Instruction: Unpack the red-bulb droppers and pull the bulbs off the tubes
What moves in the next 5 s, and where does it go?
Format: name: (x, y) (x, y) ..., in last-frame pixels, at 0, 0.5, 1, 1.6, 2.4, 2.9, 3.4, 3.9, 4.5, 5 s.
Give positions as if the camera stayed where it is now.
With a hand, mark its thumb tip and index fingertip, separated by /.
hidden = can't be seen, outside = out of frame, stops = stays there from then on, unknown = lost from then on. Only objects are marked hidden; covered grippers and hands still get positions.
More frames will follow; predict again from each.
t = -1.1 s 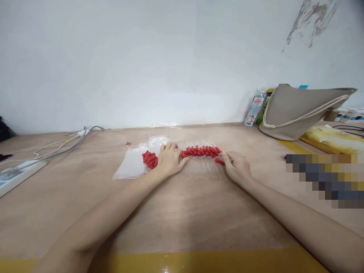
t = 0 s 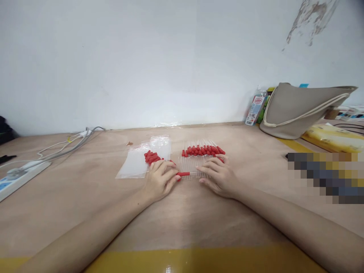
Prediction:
clear dropper tube: (196, 174) (194, 180) (194, 187) (206, 159) (211, 158) hidden hidden hidden hidden hidden
red rubber bulb: (183, 174) (186, 181) (187, 186) (154, 154) hidden hidden hidden hidden hidden hidden
clear dropper tube: hidden hidden hidden (184, 146) (184, 146) (184, 146) (184, 146) (190, 164) (196, 174) (194, 182)
red rubber bulb: hidden hidden hidden (183, 153) (183, 153) (183, 153) (184, 153) (178, 164) (187, 174) (188, 182)
left hand: (176, 176)/(179, 173) (188, 184)/(188, 179) (188, 186)/(182, 188) (153, 148)/(156, 150) (176, 162)/(177, 161) (171, 158)/(172, 160) (186, 149)/(180, 154) (177, 165)/(177, 163) (188, 176)/(189, 172) (190, 182)/(188, 182)
right hand: (201, 178)/(197, 169) (194, 181)/(194, 180) (197, 186)/(195, 185) (213, 164)/(206, 158) (216, 162)/(210, 158) (210, 165)/(208, 160) (212, 163)/(209, 162) (208, 168)/(209, 151) (196, 174)/(194, 172) (198, 182)/(197, 182)

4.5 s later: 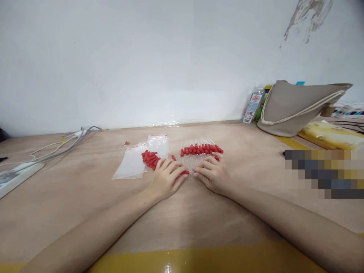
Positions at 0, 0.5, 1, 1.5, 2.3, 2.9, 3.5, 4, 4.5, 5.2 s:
clear dropper tube: (194, 173) (192, 181) (198, 175) (202, 157) hidden hidden hidden hidden hidden hidden
red rubber bulb: (185, 173) (187, 181) (178, 178) (167, 155) hidden hidden hidden hidden hidden hidden
clear dropper tube: hidden hidden hidden (182, 145) (182, 145) (188, 166) (193, 173) (193, 177) (193, 180) (213, 154)
red rubber bulb: hidden hidden hidden (182, 153) (180, 151) (176, 165) (186, 173) (187, 177) (186, 180) (162, 154)
left hand: (186, 176)/(187, 171) (188, 181)/(187, 181) (179, 178)/(179, 176) (168, 155)/(167, 155) (183, 150)/(178, 154) (169, 170)/(172, 175) (188, 174)/(190, 168) (187, 179)/(187, 179) (186, 181)/(186, 183) (163, 157)/(166, 154)
right hand: (195, 173)/(193, 171) (197, 181)/(195, 181) (205, 175)/(201, 173) (206, 159)/(204, 160) (196, 171)/(199, 163) (200, 171)/(200, 155) (196, 173)/(193, 171) (199, 179)/(194, 178) (201, 181)/(196, 180) (218, 157)/(215, 155)

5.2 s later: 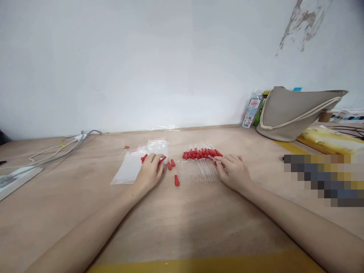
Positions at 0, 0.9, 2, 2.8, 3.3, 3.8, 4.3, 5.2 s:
clear dropper tube: hidden (184, 149) (188, 147) (196, 182) (194, 184) (193, 187) (207, 160) hidden
red rubber bulb: hidden (185, 156) (188, 154) (184, 181) (188, 184) (186, 187) (171, 172) (164, 163)
red rubber bulb: (177, 180) (167, 171) hidden hidden hidden hidden hidden hidden
left hand: (162, 162)/(166, 158) (169, 174)/(164, 172) (190, 148)/(187, 152) (181, 183)/(181, 180) (191, 185)/(192, 183) (188, 186)/(188, 187) (169, 172)/(173, 171) (170, 162)/(170, 162)
right hand: (218, 162)/(215, 160) (208, 172)/(208, 165) (207, 174)/(206, 167) (198, 184)/(196, 180) (196, 184)/(196, 184) (198, 188)/(196, 187) (214, 167)/(208, 163) (204, 174)/(206, 168)

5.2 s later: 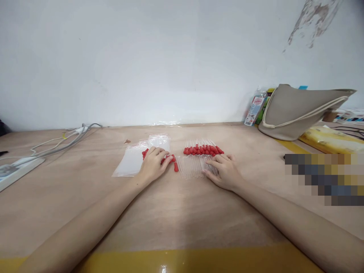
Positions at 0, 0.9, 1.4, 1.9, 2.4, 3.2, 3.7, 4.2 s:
clear dropper tube: (186, 144) (189, 140) (200, 169) (194, 178) (194, 181) (206, 155) (203, 163) hidden
red rubber bulb: (185, 152) (182, 146) (187, 172) (187, 179) (187, 181) (163, 147) hidden hidden
left hand: (171, 157)/(170, 157) (179, 149)/(179, 150) (181, 174)/(182, 174) (190, 181)/(191, 176) (189, 181)/(187, 182) (161, 152)/(167, 145) (169, 156)/(167, 159) (172, 161)/(168, 161)
right hand: (205, 170)/(206, 164) (213, 158)/(211, 161) (204, 172)/(202, 160) (197, 178)/(197, 179) (198, 183)/(197, 182) (213, 160)/(208, 155) (202, 164)/(201, 161) (198, 172)/(200, 163)

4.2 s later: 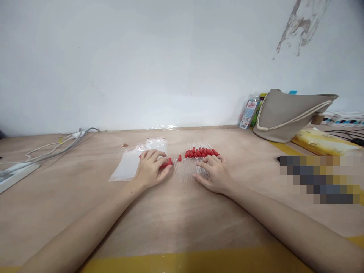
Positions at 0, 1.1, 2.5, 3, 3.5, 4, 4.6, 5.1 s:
clear dropper tube: (180, 150) (179, 147) (187, 183) (196, 158) (196, 166) hidden hidden hidden
red rubber bulb: (180, 158) (175, 153) (180, 182) (158, 149) hidden hidden hidden hidden
clear dropper tube: hidden hidden hidden hidden (187, 147) (187, 146) (184, 138) (193, 173)
red rubber bulb: hidden hidden hidden hidden (187, 154) (187, 152) (181, 145) (183, 173)
left hand: (169, 165)/(166, 165) (177, 149)/(173, 154) (174, 179)/(175, 181) (157, 150)/(162, 147) (161, 149)/(158, 153) (189, 156)/(187, 152) (180, 148)/(179, 145) (175, 175)/(179, 173)
right hand: (195, 175)/(197, 165) (201, 169)/(202, 163) (197, 181)/(195, 181) (202, 163)/(198, 162) (193, 170)/(194, 168) (195, 170)/(199, 166) (201, 164)/(202, 159) (194, 173)/(191, 168)

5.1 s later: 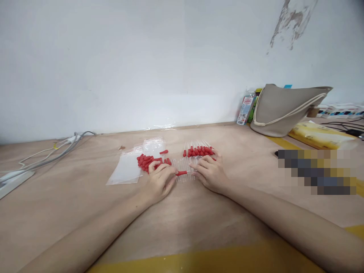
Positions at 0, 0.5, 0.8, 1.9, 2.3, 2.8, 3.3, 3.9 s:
clear dropper tube: (192, 172) (189, 179) (188, 180) (199, 164) hidden hidden hidden hidden
red rubber bulb: (181, 173) (183, 181) (182, 180) (160, 157) hidden hidden hidden hidden
clear dropper tube: hidden hidden hidden (185, 147) (185, 147) (185, 147) (186, 146) (190, 170)
red rubber bulb: (184, 154) (184, 154) (184, 154) (184, 154) (184, 154) (184, 154) (185, 153) (178, 173)
left hand: (174, 176)/(178, 173) (184, 182)/(184, 179) (184, 181)/(179, 182) (163, 158)/(163, 157) (169, 163)/(167, 160) (173, 161)/(172, 156) (185, 151)/(181, 155) (173, 175)/(172, 173)
right hand: (193, 172)/(190, 167) (191, 178)/(190, 179) (191, 180)/(191, 182) (200, 163)/(197, 162) (193, 171)/(193, 166) (190, 177)/(193, 166) (201, 165)/(203, 166) (196, 177)/(194, 165)

